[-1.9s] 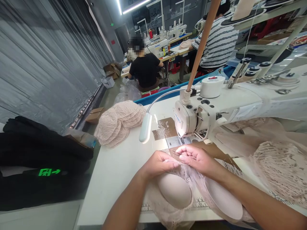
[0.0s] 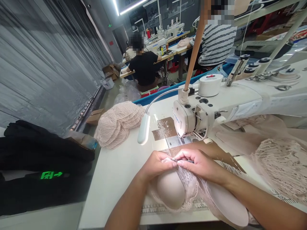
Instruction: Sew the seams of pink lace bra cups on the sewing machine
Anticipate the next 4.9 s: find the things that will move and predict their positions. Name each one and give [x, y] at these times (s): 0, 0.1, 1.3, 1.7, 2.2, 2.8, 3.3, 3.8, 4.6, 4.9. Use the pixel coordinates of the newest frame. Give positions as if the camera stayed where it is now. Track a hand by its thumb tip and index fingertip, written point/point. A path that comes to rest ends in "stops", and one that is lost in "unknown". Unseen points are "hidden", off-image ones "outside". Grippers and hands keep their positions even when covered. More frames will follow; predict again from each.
pink padded lace bra cup: [174, 188] [174, 188] [177, 187] [177, 187] [170, 177] [172, 178] [175, 178] [176, 173] stops
black thread snips: [184, 160] [184, 160] [186, 158] [189, 160] [191, 156] [191, 156] [191, 154] [188, 157] [183, 156] [183, 156]
left hand: [178, 164]/[175, 166] [178, 164]/[176, 166] [176, 166]/[175, 165] [176, 165]/[175, 166] [167, 157]/[166, 159] [166, 157]/[165, 158] [172, 163]/[173, 155] [172, 154]/[175, 154] [173, 154]/[178, 155] [174, 155]/[179, 154]
right hand: [177, 161]/[176, 163] [178, 159]/[178, 162] [181, 159]/[180, 161] [180, 164]/[182, 163] [184, 163]/[182, 159] [183, 160]/[180, 157] [184, 155]/[182, 153] [187, 157]/[179, 147] stops

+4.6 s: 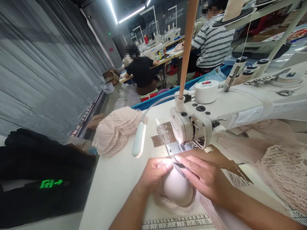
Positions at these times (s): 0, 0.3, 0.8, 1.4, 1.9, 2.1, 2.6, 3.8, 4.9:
black thread snips: [183, 167] [182, 166] [182, 167] [182, 166] [182, 166] [182, 166] [181, 166] [180, 166] [191, 167]

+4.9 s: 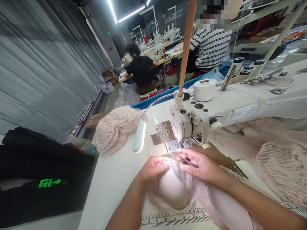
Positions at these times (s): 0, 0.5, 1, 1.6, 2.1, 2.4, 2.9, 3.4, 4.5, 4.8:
pink padded lace bra cup: [174, 185] [170, 181] [177, 175] [175, 163] [175, 162] [176, 163] [173, 160] [173, 160] [170, 155] [170, 153]
black thread snips: [189, 163] [189, 160] [202, 160] [192, 165] [191, 164] [190, 164] [189, 164] [190, 162] [190, 164] [190, 166]
left hand: [171, 165]/[177, 164] [165, 161]/[165, 157] [179, 175]/[177, 164] [181, 158]/[182, 150] [179, 158]/[184, 151] [181, 157]/[183, 151] [181, 154]/[180, 152] [181, 156]/[182, 149] [178, 154]/[183, 148] [175, 153]/[181, 146]
right hand: [180, 165]/[175, 152] [181, 165]/[183, 166] [194, 161]/[212, 163] [201, 164]/[185, 157] [197, 162]/[188, 157] [198, 162]/[189, 159] [197, 162]/[185, 154] [196, 161]/[186, 157] [198, 161]/[184, 154] [200, 164]/[183, 156]

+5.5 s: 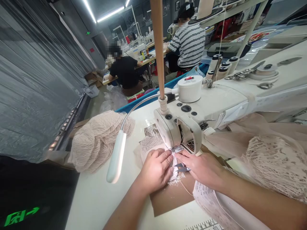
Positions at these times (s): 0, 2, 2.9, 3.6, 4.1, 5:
pink padded lace bra cup: [161, 160] [117, 219] [79, 151] hidden hidden hidden
pink padded lace bra cup: [225, 209] [153, 196] [105, 129] hidden hidden hidden
black thread snips: [183, 168] [153, 176] hidden outside [232, 153] [184, 167]
sheer pink mesh and lace piece: hidden hidden hidden [288, 214] outside outside
left hand: [173, 168]/[176, 157] [100, 214]/[100, 215] [94, 163]/[88, 150] [255, 182]/[246, 177] outside/[206, 228] outside
right hand: [193, 164]/[174, 155] [155, 178]/[145, 176] unknown

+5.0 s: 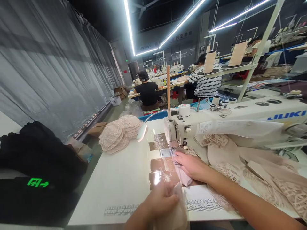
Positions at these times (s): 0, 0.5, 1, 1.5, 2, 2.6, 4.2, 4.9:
black thread snips: [178, 164] [196, 154] [177, 163] [188, 167] [176, 172] [158, 178] [200, 163] [200, 163]
sheer pink mesh and lace piece: [177, 201] [156, 199] [171, 193] [154, 194] [121, 188] [128, 181] [126, 165] [120, 166]
pink lace-covered bra cup: hidden hidden hidden hidden hidden hidden [231, 190] [178, 206]
left hand: [180, 199]/[183, 200] [151, 203]/[158, 197] [162, 217]/[171, 212] [133, 206]/[140, 205] [135, 183]/[137, 169] [138, 193]/[145, 180] [127, 178]/[127, 167] [147, 205]/[155, 209]
right hand: [184, 166]/[173, 162] [191, 155]/[187, 155] [181, 165]/[173, 165] [182, 169]/[176, 167] unknown

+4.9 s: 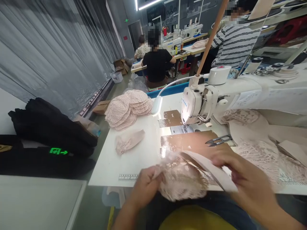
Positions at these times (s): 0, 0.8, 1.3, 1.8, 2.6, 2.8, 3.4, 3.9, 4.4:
pink lace-covered bra cup: [192, 177] [187, 185] [183, 178] [176, 157] [185, 177] [185, 179] [188, 180] [188, 175] [172, 138]
left hand: [164, 177]/[170, 180] [173, 159]/[171, 172] [171, 156]/[169, 170] [185, 167]/[182, 152] [182, 169]/[183, 157] [179, 166]/[178, 161] [185, 160]/[179, 163] [179, 149]/[173, 154] [190, 138]/[190, 144]

